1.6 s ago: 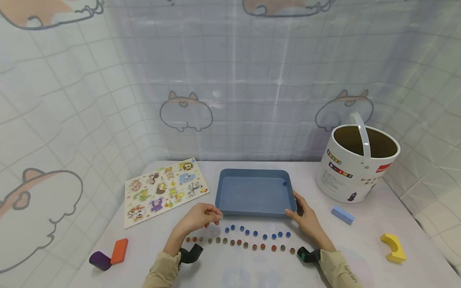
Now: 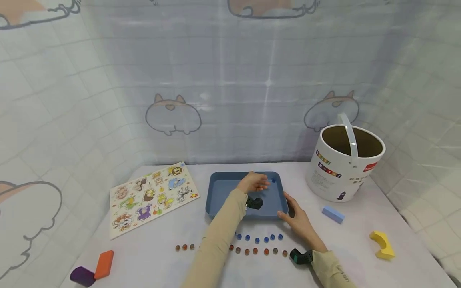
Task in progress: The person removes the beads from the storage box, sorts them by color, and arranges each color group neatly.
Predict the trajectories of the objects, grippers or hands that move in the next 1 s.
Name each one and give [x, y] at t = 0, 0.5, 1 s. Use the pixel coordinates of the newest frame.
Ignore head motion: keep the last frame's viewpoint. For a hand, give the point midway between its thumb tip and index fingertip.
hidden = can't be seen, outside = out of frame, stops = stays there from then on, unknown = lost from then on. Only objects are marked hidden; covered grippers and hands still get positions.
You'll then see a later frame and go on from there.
blue glass bead: [273, 180] [263, 180] [254, 181]
left hand: [262, 178] [272, 185] [249, 182]

